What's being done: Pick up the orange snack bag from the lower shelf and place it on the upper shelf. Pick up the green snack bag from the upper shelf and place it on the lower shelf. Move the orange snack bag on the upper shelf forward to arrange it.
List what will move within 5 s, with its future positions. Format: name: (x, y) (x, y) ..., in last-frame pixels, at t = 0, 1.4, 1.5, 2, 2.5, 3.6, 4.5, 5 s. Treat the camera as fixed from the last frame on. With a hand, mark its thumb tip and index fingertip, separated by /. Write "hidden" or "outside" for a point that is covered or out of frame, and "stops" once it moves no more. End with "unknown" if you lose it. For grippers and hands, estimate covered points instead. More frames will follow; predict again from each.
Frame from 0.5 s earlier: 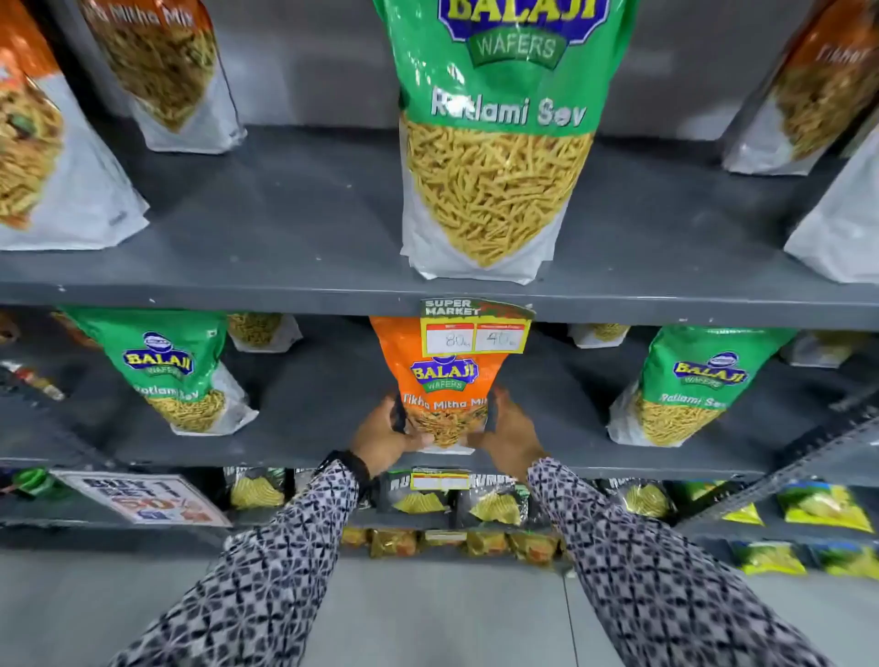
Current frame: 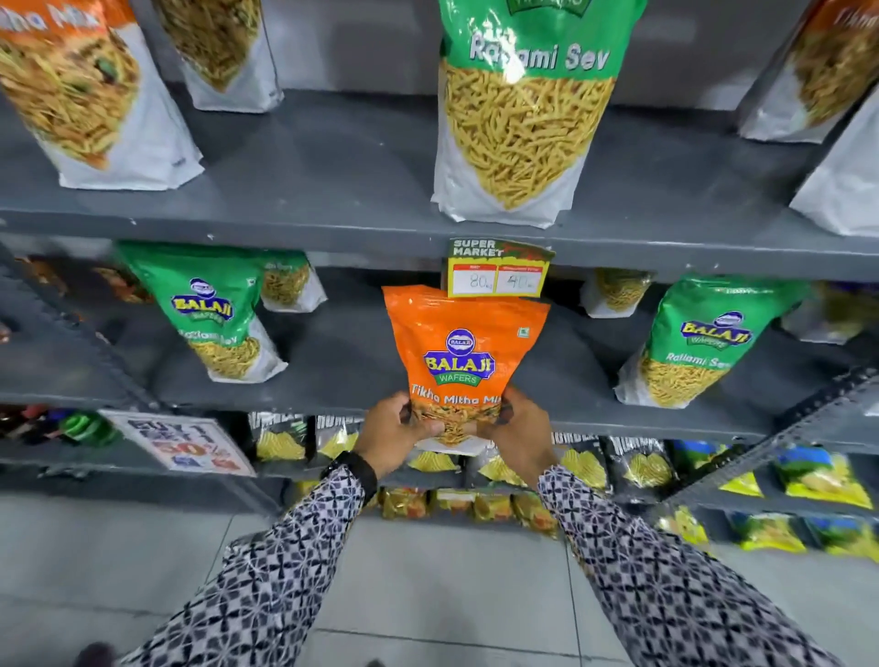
orange Tikha Mitha Mix bag: (459, 371) (282, 14) (278, 14) (274, 11) (274, 11) (274, 11) (274, 11) outside
green Ratlami Sev bag: (529, 69) (529, 69) (529, 69) (529, 69) (544, 35) (475, 339) stops
left hand: (443, 426)/(433, 410) (285, 109)/(271, 91) (285, 116)/(270, 85) (435, 126)/(414, 76) (512, 154)/(467, 69) (452, 390)/(434, 344) (400, 302)/(396, 276) (295, 146)/(223, 77)
right hand: (466, 430)/(480, 399) (336, 112)/(346, 81) (337, 118)/(353, 69) (566, 124)/(615, 51) (571, 163)/(620, 85) (488, 394)/(507, 358) (499, 312)/(511, 295) (341, 169)/(378, 93)

